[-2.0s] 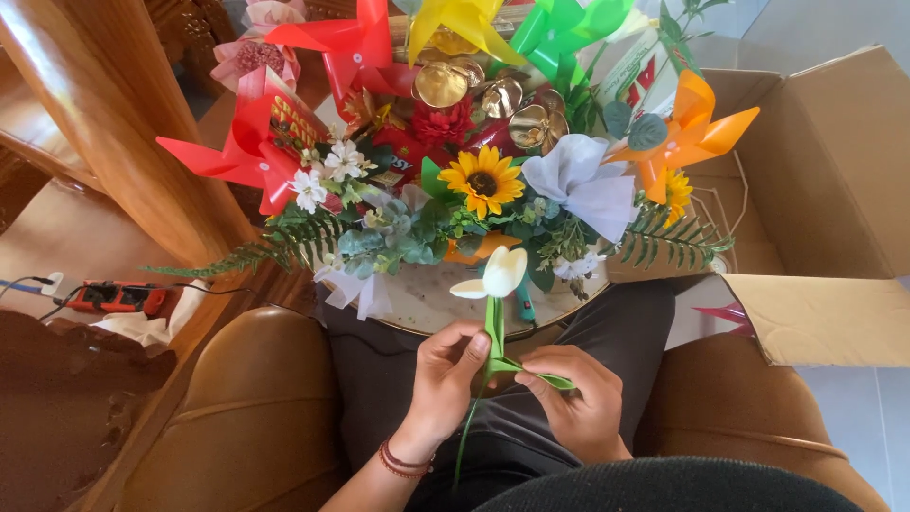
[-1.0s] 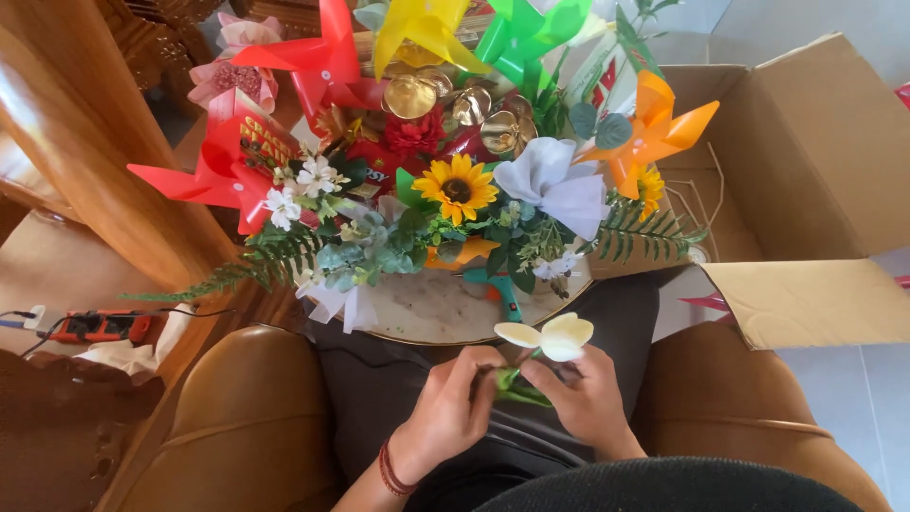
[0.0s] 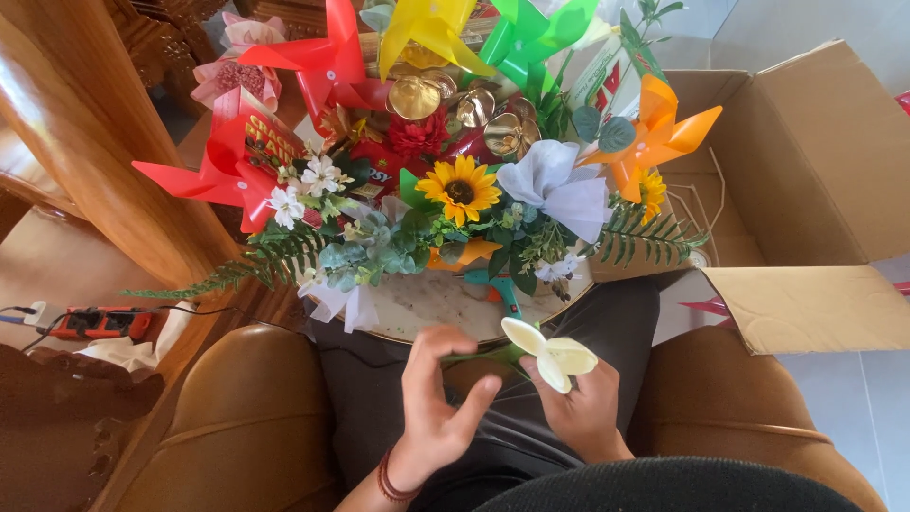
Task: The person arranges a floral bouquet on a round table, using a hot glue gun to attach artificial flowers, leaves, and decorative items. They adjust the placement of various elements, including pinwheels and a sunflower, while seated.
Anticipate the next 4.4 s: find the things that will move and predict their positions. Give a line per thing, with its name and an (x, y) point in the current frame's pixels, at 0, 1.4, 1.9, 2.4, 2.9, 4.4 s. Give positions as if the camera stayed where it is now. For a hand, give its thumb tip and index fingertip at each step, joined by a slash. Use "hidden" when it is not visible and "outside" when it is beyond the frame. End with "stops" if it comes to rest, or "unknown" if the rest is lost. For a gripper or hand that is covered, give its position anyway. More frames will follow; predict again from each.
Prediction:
white artificial tulip with green stem: (537, 356) (511, 380) (502, 382) (504, 383) (505, 377) (514, 400)
left hand: (495, 380)/(478, 350) (500, 423)/(489, 381) (477, 394)/(484, 390) (502, 415)/(491, 381) (495, 394)/(472, 356) (504, 398)/(504, 385)
right hand: (526, 364)/(538, 363) (513, 388)/(517, 378) (508, 388)/(508, 370) (502, 383)/(514, 370) (514, 386)/(521, 375) (518, 413)/(522, 373)

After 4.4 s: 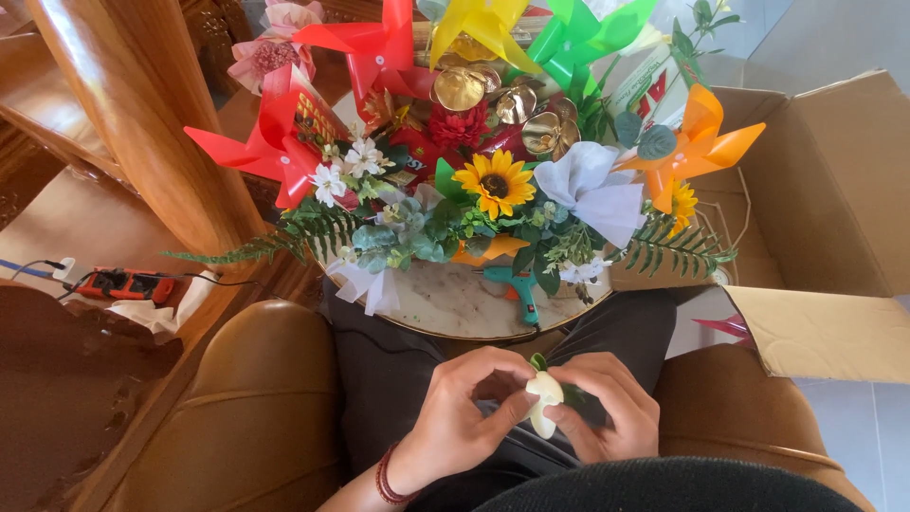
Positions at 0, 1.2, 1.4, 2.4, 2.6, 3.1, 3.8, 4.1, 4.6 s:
white artificial tulip with green stem: (543, 394) (538, 404) (539, 408) (546, 398) (545, 401) (546, 379) (545, 373) (542, 373) (537, 380)
left hand: (534, 391)/(535, 378) (518, 387)/(533, 391) (519, 390)/(541, 391) (532, 402)/(574, 396) (543, 400)/(561, 394) (526, 381)/(552, 390) (530, 375)/(521, 352) (519, 371)/(523, 364) (509, 369)/(507, 348)
right hand: (547, 407)/(552, 369) (548, 414)/(544, 380) (556, 415)/(551, 378) (567, 378)/(550, 378) (568, 382)/(551, 366) (580, 373)/(576, 355) (545, 391)/(561, 364) (557, 382)/(567, 363) (555, 392)/(574, 376)

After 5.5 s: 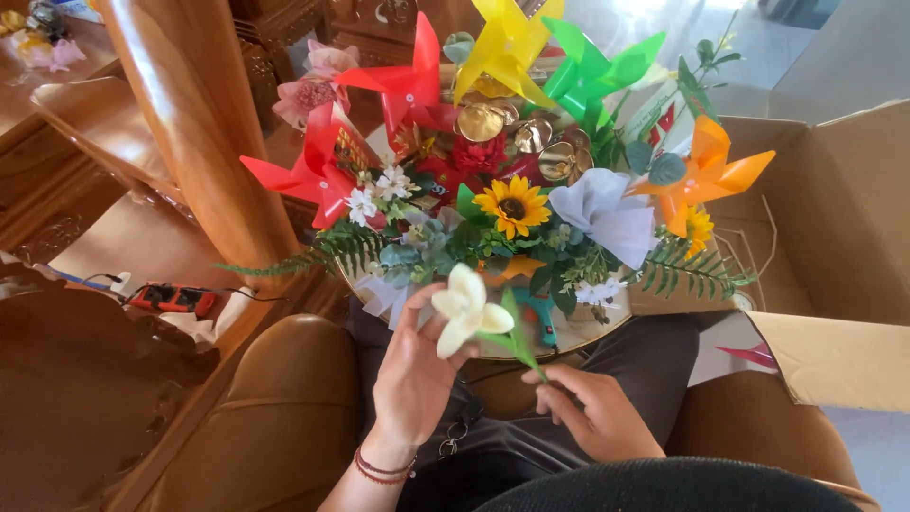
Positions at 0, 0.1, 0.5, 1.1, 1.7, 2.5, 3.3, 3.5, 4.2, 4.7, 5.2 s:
white artificial tulip with green stem: (509, 338) (525, 331) (488, 337) (430, 319) (393, 306) (376, 340) (303, 299) (300, 298) (308, 294) (326, 305) (318, 308)
teal hot glue gun: (539, 306) (539, 306) (539, 306) (539, 306) (539, 306) (539, 306) (534, 304) (535, 307) (573, 367) (565, 393) (563, 391)
left hand: (421, 332)/(443, 296) (428, 332)/(456, 294) (505, 357)/(517, 341) (491, 349)/(500, 339) (456, 333)/(467, 325) (517, 372)/(509, 365) (448, 331)/(412, 310) (444, 336)/(406, 316) (434, 351)/(400, 323) (454, 356)/(419, 330) (458, 358)/(420, 335)
right hand: (545, 389)/(524, 378) (553, 386)/(531, 373) (533, 400)/(518, 393) (541, 386)/(523, 368) (539, 387)/(533, 368) (528, 390)/(537, 384) (539, 329)/(548, 318) (539, 321)/(550, 321) (575, 385)/(555, 363) (560, 408)/(553, 383) (558, 407)/(548, 372)

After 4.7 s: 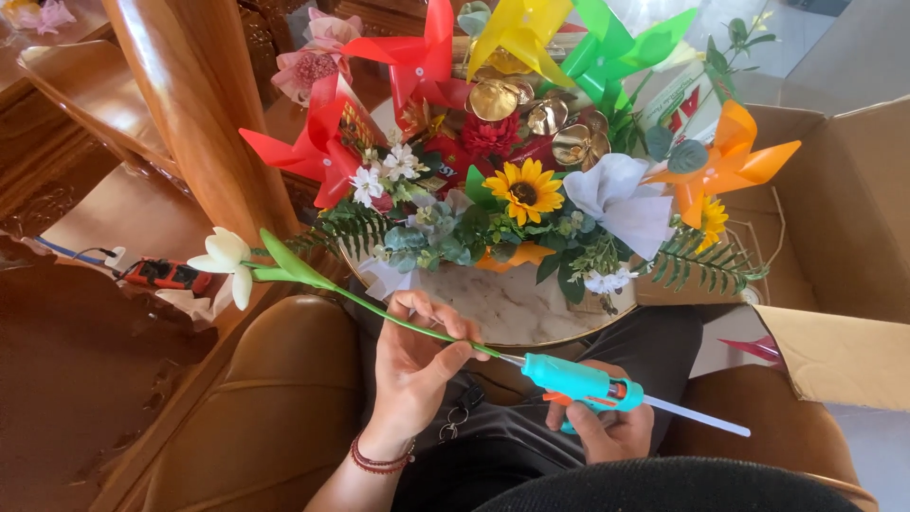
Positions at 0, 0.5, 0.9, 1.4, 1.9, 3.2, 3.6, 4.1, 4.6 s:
left hand: (468, 345)/(432, 318) (473, 348)/(433, 323) (478, 350)/(438, 325) (483, 352)/(444, 325) (483, 352)/(445, 325) (486, 351)/(448, 324) (487, 350)/(449, 324) (486, 349)/(448, 322) (481, 345)/(442, 322)
right hand: (573, 400)/(564, 373) (572, 398)/(561, 363) (573, 397)/(566, 358) (581, 392)/(578, 344) (583, 394)/(580, 345) (586, 394)/(580, 361) (583, 392)/(581, 355) (587, 394)/(587, 346) (589, 393)/(589, 348)

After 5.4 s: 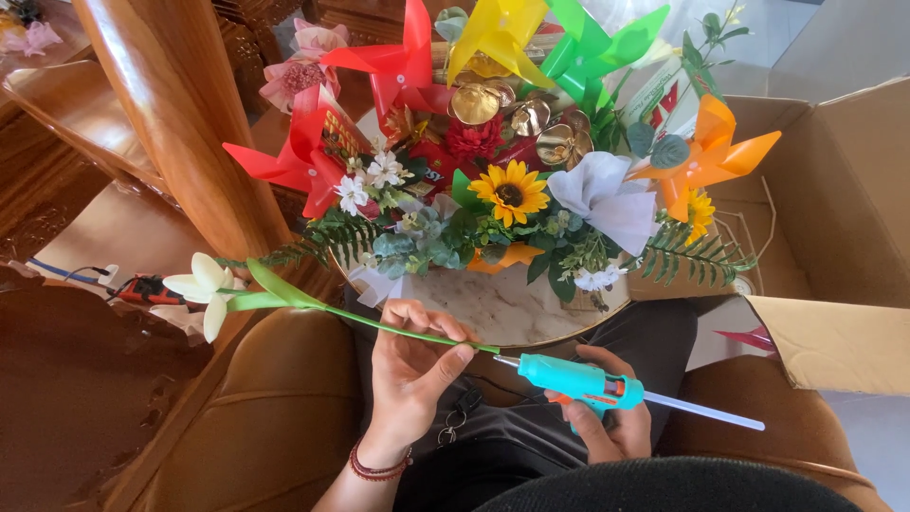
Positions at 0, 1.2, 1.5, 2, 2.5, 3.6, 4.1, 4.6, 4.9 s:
white artificial tulip with green stem: (320, 306) (321, 309) (323, 313) (281, 335) (277, 327) (701, 411) (667, 425) (655, 428) (655, 422)
teal hot glue gun: (579, 384) (526, 331) (540, 308) (533, 299) (524, 302) stops
left hand: (467, 349)/(427, 328) (426, 334)/(407, 313) (423, 334)/(408, 312) (447, 340)/(413, 320) (451, 338)/(424, 322) (515, 353)/(518, 348) (507, 344)/(506, 337) (485, 340)/(503, 342) (501, 347)/(514, 336)
right hand: (572, 396)/(578, 352) (517, 340)/(514, 333) (532, 326)/(527, 317) (529, 307)/(546, 301) (537, 317)/(551, 311) (585, 375)/(576, 358) (588, 378)/(579, 368) (591, 383)/(583, 373) (597, 377)/(588, 366)

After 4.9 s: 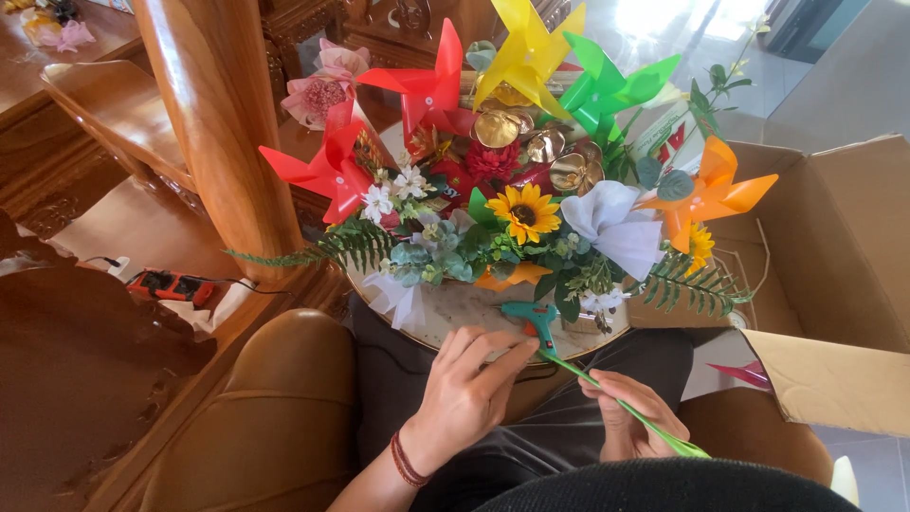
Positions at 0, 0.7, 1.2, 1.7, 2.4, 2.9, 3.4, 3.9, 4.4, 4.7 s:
white artificial tulip with green stem: (664, 435) (650, 434) (634, 440) (639, 442) (663, 436) (670, 438) (660, 435) (652, 438) stops
left hand: (517, 355)/(531, 345) (518, 346)/(521, 340) (484, 340)/(505, 349) (508, 345)/(515, 348) (497, 351)/(523, 349) (508, 350)/(517, 353) (512, 346)/(512, 350) (497, 344)/(508, 351) (501, 345)/(513, 348) (492, 346)/(516, 349)
right hand: (608, 391)/(599, 380) (594, 386)/(590, 372) (581, 392)/(579, 379) (579, 395)/(576, 381) (604, 394)/(594, 380) (600, 394)/(588, 381) (589, 392)/(578, 379) (574, 393)/(567, 384) (581, 394)/(576, 384) (585, 394)/(583, 384)

